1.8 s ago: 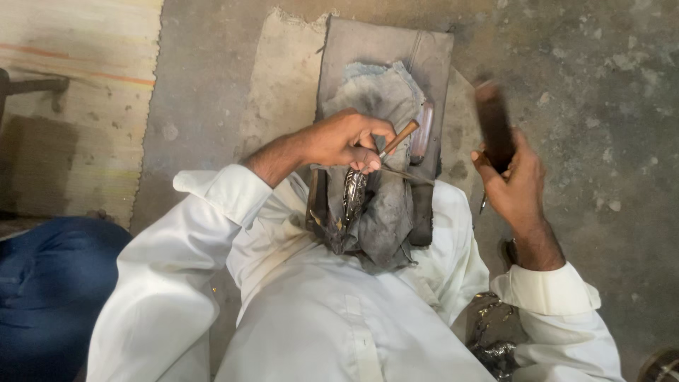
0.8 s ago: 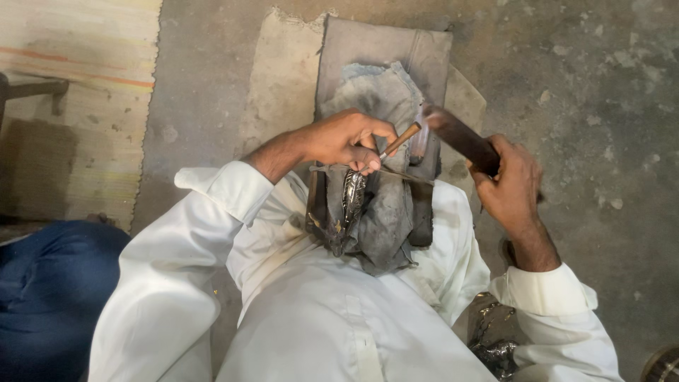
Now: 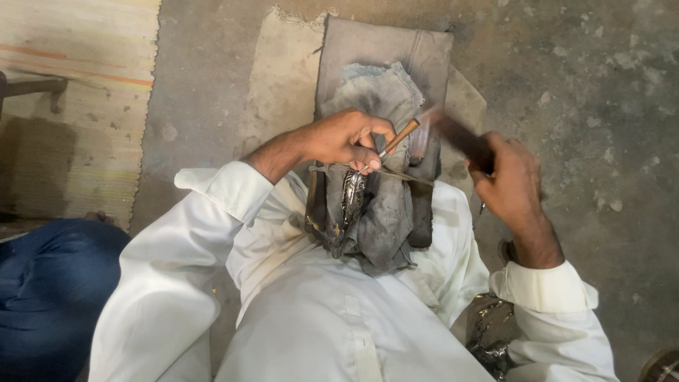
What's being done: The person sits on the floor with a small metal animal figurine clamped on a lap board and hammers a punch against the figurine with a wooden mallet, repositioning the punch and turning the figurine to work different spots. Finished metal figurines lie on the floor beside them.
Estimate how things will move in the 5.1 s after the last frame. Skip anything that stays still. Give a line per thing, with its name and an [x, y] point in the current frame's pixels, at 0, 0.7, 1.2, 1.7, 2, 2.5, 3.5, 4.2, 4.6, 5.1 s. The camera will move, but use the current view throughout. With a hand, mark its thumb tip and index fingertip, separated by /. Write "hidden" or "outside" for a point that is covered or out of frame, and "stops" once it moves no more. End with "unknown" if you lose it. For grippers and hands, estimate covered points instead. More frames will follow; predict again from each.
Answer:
dark wooden mallet stick: [477, 152] [475, 153] [457, 199] [447, 185] [468, 122] [465, 108] [480, 101] [476, 97] [473, 116] [472, 124]
small wooden-handled metal punch: [389, 146] [390, 145] [344, 122] [371, 126] [375, 125] [380, 126] [375, 130] [371, 134] [372, 141] [367, 146]
left hand: [387, 170]/[394, 153] [390, 168]/[399, 154] [352, 142]/[353, 122] [374, 148]/[373, 127] [378, 146]/[377, 126] [382, 149]/[384, 129] [375, 150]/[374, 130] [372, 156]/[370, 132] [374, 161]/[372, 139] [368, 168]/[366, 148]
right hand: [469, 162]/[481, 148] [471, 166]/[481, 151] [447, 197]/[440, 189] [429, 199]/[426, 180] [447, 140]/[451, 118] [466, 135]/[468, 102] [473, 118]/[477, 97] [469, 115]/[476, 92] [471, 131]/[468, 107] [473, 138]/[471, 117]

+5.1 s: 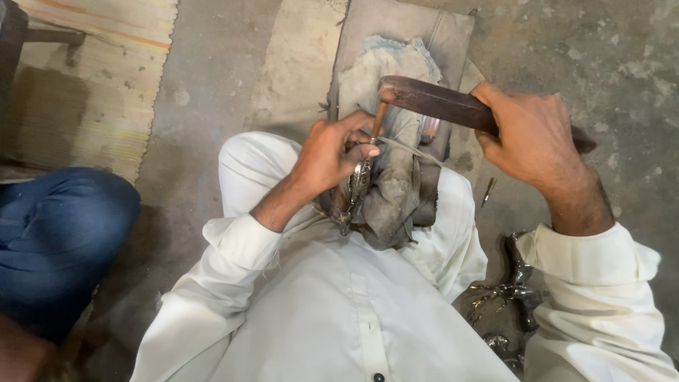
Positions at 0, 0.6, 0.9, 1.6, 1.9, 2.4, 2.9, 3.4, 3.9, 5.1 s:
dark wooden mallet stick: [481, 115] [371, 165] [379, 153] [395, 143] [391, 179] [419, 192] [438, 188] [469, 144] [501, 92] [496, 110]
small wooden-handled metal punch: [376, 129] [332, 127] [332, 128] [349, 125] [335, 186] [311, 151] [354, 126] [381, 121] [382, 122] [383, 131]
thin grey cord strap: [395, 144] [395, 144] [395, 144] [368, 148] [364, 192] [381, 185] stops
left hand: [375, 152]/[374, 131] [340, 147]/[335, 127] [355, 142]/[351, 122] [359, 143]/[359, 122] [322, 204]/[341, 190] [320, 162]/[319, 149] [363, 149]/[362, 126] [383, 142]/[381, 113] [381, 143]/[379, 117] [385, 149]/[383, 127]
right hand: [481, 129]/[480, 107] [352, 188]/[387, 134] [350, 175]/[392, 122] [362, 176]/[392, 152] [368, 199]/[391, 184] [396, 200]/[402, 198] [421, 199]/[415, 190] [444, 161]/[460, 147] [492, 116]/[507, 97] [492, 123]/[499, 107]

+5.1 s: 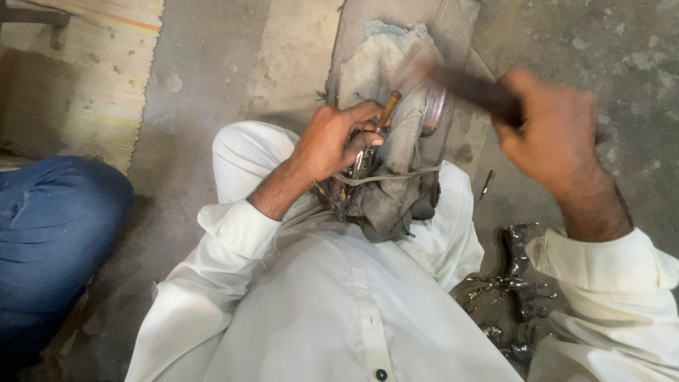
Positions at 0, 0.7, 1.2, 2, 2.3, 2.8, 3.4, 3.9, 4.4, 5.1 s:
dark wooden mallet stick: [499, 101] [502, 108] [504, 103] [501, 127] [535, 112] [501, 129] [492, 128] [518, 105] [509, 136] [506, 142]
small wooden-handled metal punch: [382, 121] [379, 129] [379, 129] [381, 140] [378, 140] [380, 140] [378, 138] [376, 136] [384, 144] [382, 146]
left hand: [384, 140]/[383, 117] [379, 144]/[377, 123] [381, 143]/[375, 125] [378, 155]/[379, 137] [364, 152]/[385, 132] [378, 154]/[383, 130] [377, 153]/[378, 134] [374, 153]/[375, 135] [381, 159]/[384, 136] [380, 160]/[384, 137]
right hand: [493, 115]/[501, 98] [501, 118]/[508, 104] [496, 117]/[505, 98] [503, 128]/[509, 118] [518, 120]/[526, 111] [506, 139]/[509, 121] [494, 135]/[500, 123] [502, 117]/[525, 109] [506, 143]/[512, 131] [503, 149]/[508, 133]

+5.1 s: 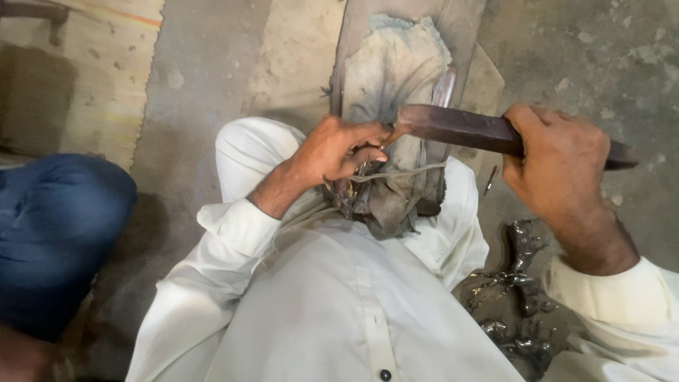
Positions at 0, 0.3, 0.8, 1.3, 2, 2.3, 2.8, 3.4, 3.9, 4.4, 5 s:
dark wooden mallet stick: [511, 137] [510, 129] [525, 125] [514, 145] [440, 169] [446, 181] [408, 180] [451, 207] [468, 184] [474, 150] [503, 94]
small wooden-handled metal punch: [386, 142] [387, 142] [386, 149] [383, 154] [339, 137] [373, 141] [357, 127] [342, 130] [396, 98] [410, 103] [410, 103]
engraved metal animal figurine: [362, 172] [362, 172] [362, 172] [362, 172] [362, 172] [381, 169] [382, 157] [390, 164] stops
left hand: [384, 156]/[388, 133] [378, 156]/[386, 138] [378, 163]/[395, 136] [381, 164]/[385, 150] [348, 148]/[347, 130] [385, 157]/[382, 136] [372, 142]/[365, 123] [358, 144]/[355, 123] [407, 117]/[406, 96] [411, 125]/[410, 99] [411, 125]/[407, 102]
right hand: [508, 145]/[513, 128] [511, 138]/[517, 123] [511, 136]/[527, 124] [513, 151]/[514, 133] [415, 187]/[422, 182] [405, 203]/[414, 191] [372, 191]/[383, 186] [404, 209]/[412, 205] [453, 192]/[452, 182] [459, 173]/[458, 157] [492, 116]/[497, 83]

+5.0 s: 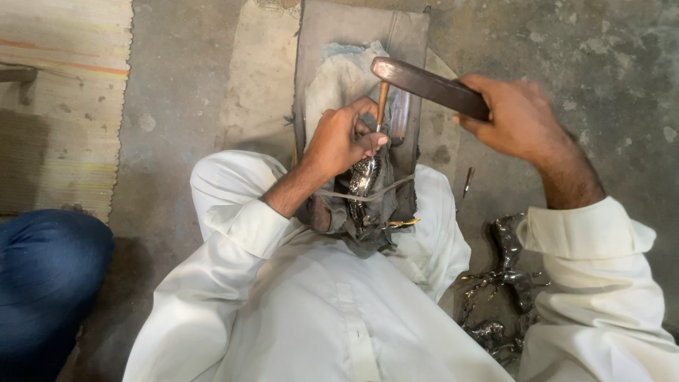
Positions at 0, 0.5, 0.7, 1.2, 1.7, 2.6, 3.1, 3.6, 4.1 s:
dark wooden mallet stick: [467, 100] [482, 79] [494, 86] [495, 81] [500, 81] [502, 85] [512, 81] [502, 106] [505, 126]
small wooden-handled metal punch: [380, 118] [387, 121] [387, 123] [385, 124] [388, 126] [385, 130] [388, 134] [389, 140] [390, 145]
left hand: [384, 139]/[376, 117] [389, 142]/[384, 124] [389, 143]/[385, 125] [388, 145]/[382, 121] [391, 145]/[388, 117] [387, 149]/[383, 127] [391, 154]/[394, 128] [390, 156]/[392, 133] [389, 159]/[389, 137]
right hand: [459, 121]/[460, 90] [476, 102]/[484, 75] [484, 104]/[489, 75] [483, 102]/[493, 71] [490, 105]/[499, 72] [495, 105]/[507, 82] [502, 112]/[523, 94] [499, 124]/[506, 108] [506, 139]/[508, 120]

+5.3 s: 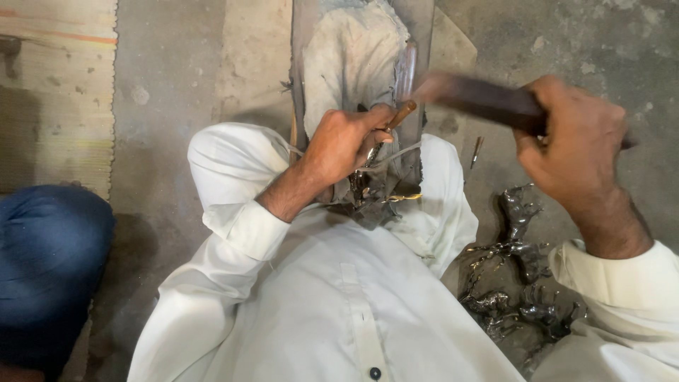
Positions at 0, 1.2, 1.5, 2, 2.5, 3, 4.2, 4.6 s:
dark wooden mallet stick: [520, 109] [522, 126] [603, 73] [526, 120] [529, 108] [527, 112] [516, 113] [520, 122]
small wooden-handled metal punch: [392, 125] [386, 132] [382, 131] [385, 135] [382, 132] [381, 131] [383, 134] [385, 137]
left hand: [390, 136]/[385, 121] [369, 139]/[385, 127] [371, 135]/[387, 116] [368, 145]/[391, 125] [377, 136]/[388, 119] [381, 140]/[386, 123] [381, 146]/[390, 122] [383, 150]/[384, 134]
right hand: [519, 124]/[528, 101] [525, 131]/[527, 121] [542, 103]/[572, 86] [531, 126]/[528, 113] [522, 120]/[531, 109] [533, 118]/[529, 103] [514, 118]/[515, 99] [531, 130]/[524, 111]

